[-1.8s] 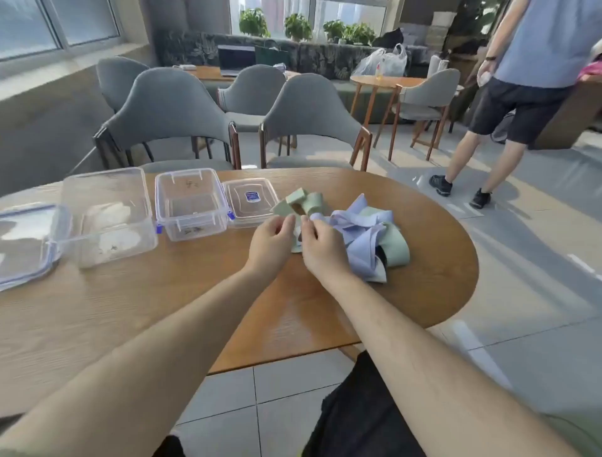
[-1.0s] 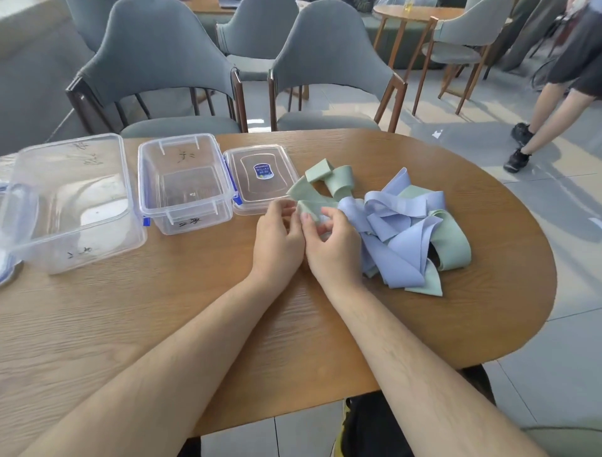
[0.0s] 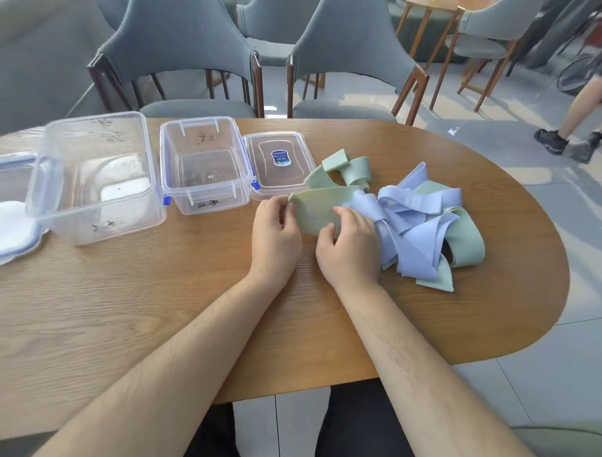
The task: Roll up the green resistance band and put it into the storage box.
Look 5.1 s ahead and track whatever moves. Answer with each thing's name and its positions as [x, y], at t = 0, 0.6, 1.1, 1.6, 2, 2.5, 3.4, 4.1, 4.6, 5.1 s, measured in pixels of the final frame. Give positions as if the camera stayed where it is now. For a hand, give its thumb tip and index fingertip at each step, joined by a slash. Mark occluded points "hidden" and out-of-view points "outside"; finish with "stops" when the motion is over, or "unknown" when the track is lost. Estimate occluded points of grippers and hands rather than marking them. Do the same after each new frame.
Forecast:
green 30 lb resistance band: [318, 209] [266, 215] [255, 193] [257, 182] [256, 166] [264, 256] [268, 291] [271, 286] [274, 282] [267, 292]
left hand: [290, 203]/[297, 204] [243, 211]/[246, 187] [230, 156]/[229, 154] [239, 115]/[250, 119] [244, 103]/[255, 124] [260, 186]/[280, 196] [246, 211]/[240, 204] [251, 212]/[244, 210] [250, 232]/[241, 218] [251, 251]/[246, 242]
right hand: [333, 227]/[335, 212] [269, 203]/[256, 187] [244, 152]/[240, 155] [261, 117]/[260, 121] [268, 84]/[268, 95] [272, 152]/[275, 168] [265, 210]/[269, 208] [273, 196]/[271, 202] [271, 192]/[271, 199] [269, 202]/[275, 203]

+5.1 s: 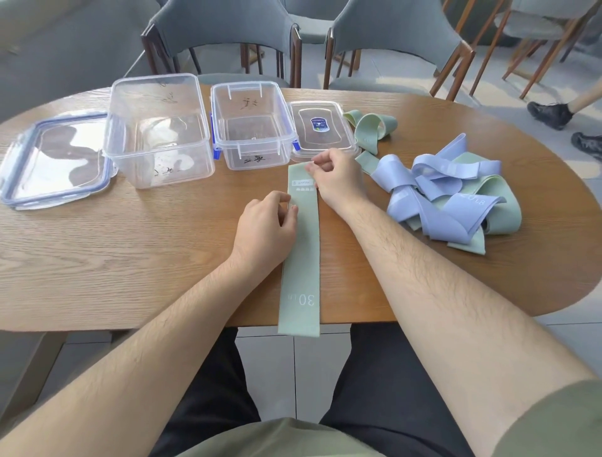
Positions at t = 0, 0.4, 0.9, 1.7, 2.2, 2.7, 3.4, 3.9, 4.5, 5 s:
left hand: [292, 203]/[287, 196] [292, 206]/[287, 199] [295, 222]/[291, 214] [294, 216]/[305, 206] [320, 210]/[324, 192] [317, 200]/[320, 182] [308, 289]/[302, 287] [296, 297]/[294, 294] [301, 319]/[295, 310] [303, 315]/[294, 316]
right hand: [309, 162]/[314, 163] [308, 161]/[314, 163] [309, 161]/[315, 159] [321, 258]/[318, 252] [308, 317]/[302, 297] [311, 316]/[310, 304] [323, 309]/[321, 308] [322, 326]/[319, 311] [319, 319]/[319, 313] [321, 315]/[318, 313]

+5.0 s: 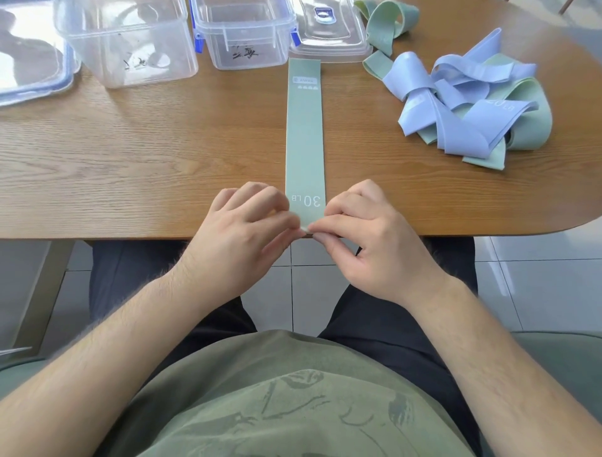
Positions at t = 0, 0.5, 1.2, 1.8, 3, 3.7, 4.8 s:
green 30 lb resistance band: [305, 146] [305, 141] [305, 142] [305, 139] [305, 137] [304, 131] [303, 126]
left hand: [301, 225]/[291, 228] [297, 214]/[295, 218] [303, 227]/[300, 221] [296, 208]/[297, 213] [295, 211]/[298, 207] [290, 202]/[293, 201] [291, 192]/[293, 193]
right hand: [320, 227]/[317, 225] [320, 220]/[314, 216] [322, 225]/[317, 224] [321, 213]/[316, 220] [322, 210]/[315, 205] [321, 197]/[313, 196] [323, 189]/[320, 184]

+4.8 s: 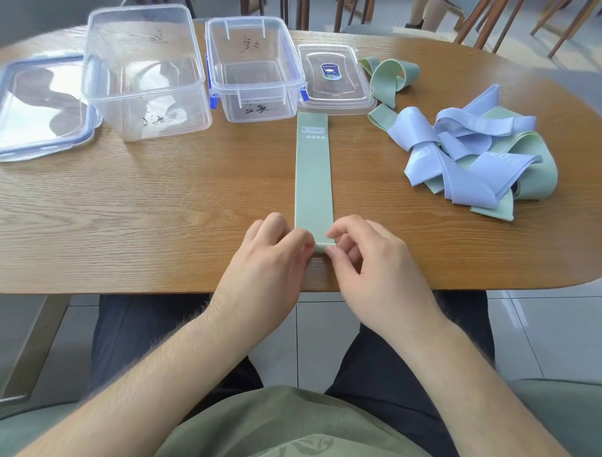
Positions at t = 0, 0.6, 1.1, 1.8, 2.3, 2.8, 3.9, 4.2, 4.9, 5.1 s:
green 30 lb resistance band: [313, 183] [314, 180] [314, 175] [313, 169] [315, 168] [314, 169] [314, 161] [314, 159] [318, 162] [318, 163]
left hand: [301, 246]/[302, 247] [304, 248]/[306, 237] [300, 235]/[305, 224] [302, 225]/[305, 209] [297, 227]/[303, 217] [302, 229]/[303, 219] [299, 203]/[301, 195] [306, 206]/[307, 187] [304, 192]/[304, 188] [306, 206]/[304, 187]
right hand: [333, 244]/[330, 239] [331, 237]/[326, 236] [332, 232]/[325, 226] [332, 218]/[325, 213] [335, 214]/[325, 209] [332, 220]/[326, 210] [328, 204]/[322, 189] [329, 198]/[323, 188] [330, 201]/[324, 192] [331, 195]/[325, 187]

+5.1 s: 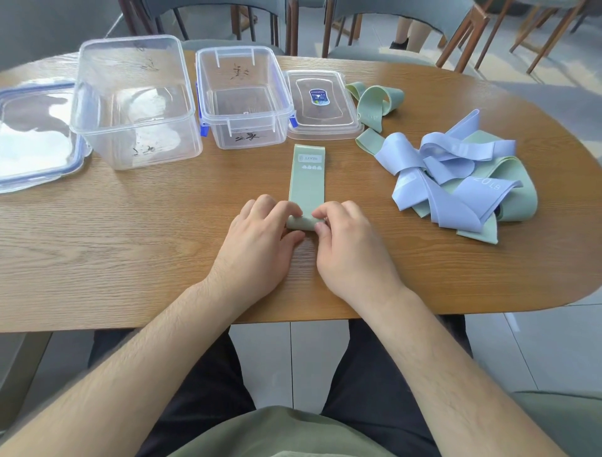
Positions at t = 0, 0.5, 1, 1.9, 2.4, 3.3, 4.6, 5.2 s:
green 30 lb resistance band: [307, 190] [301, 189] [301, 185] [300, 179] [300, 172] [298, 179] stops
left hand: [296, 232]/[293, 213] [293, 225]/[292, 211] [297, 217]/[293, 206] [297, 216]/[291, 199] [294, 193]/[289, 189] [292, 211]/[289, 199] [286, 197]/[286, 180] [290, 200]/[282, 186]
right hand: [321, 222]/[315, 213] [319, 222]/[313, 209] [317, 215]/[313, 203] [316, 203]/[311, 193] [309, 197]/[310, 179] [311, 205]/[312, 193] [308, 196]/[309, 180] [314, 196]/[314, 188]

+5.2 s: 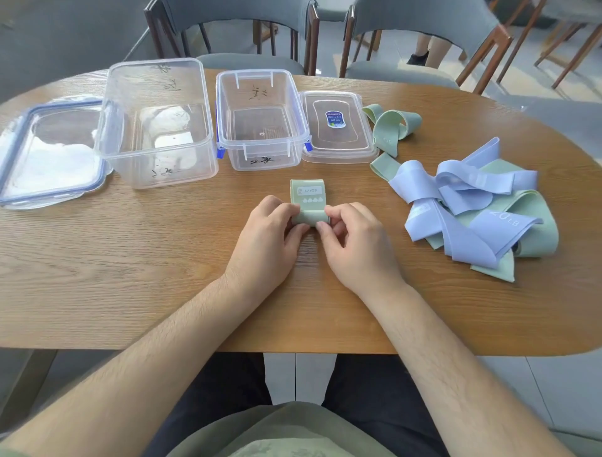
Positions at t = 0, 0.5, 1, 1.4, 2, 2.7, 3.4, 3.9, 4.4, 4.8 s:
green 30 lb resistance band: [309, 204] [309, 197] [310, 191] [311, 189] [310, 207] [306, 208] [297, 211] [300, 205] [274, 178] [254, 124]
left hand: [301, 226]/[293, 211] [298, 215]/[298, 203] [298, 208]/[298, 191] [303, 201]/[301, 178] [325, 218]/[308, 206] [312, 209]/[310, 211] [294, 217]/[312, 224] [309, 214]/[304, 210] [271, 188]/[271, 169] [235, 136]/[242, 108]
right hand: [325, 223]/[326, 214] [318, 212]/[324, 200] [324, 197]/[326, 184] [324, 197]/[322, 181] [328, 188]/[328, 202] [293, 226]/[307, 188] [297, 224]/[305, 191] [316, 210]/[308, 192] [282, 192]/[271, 165] [250, 132]/[248, 120]

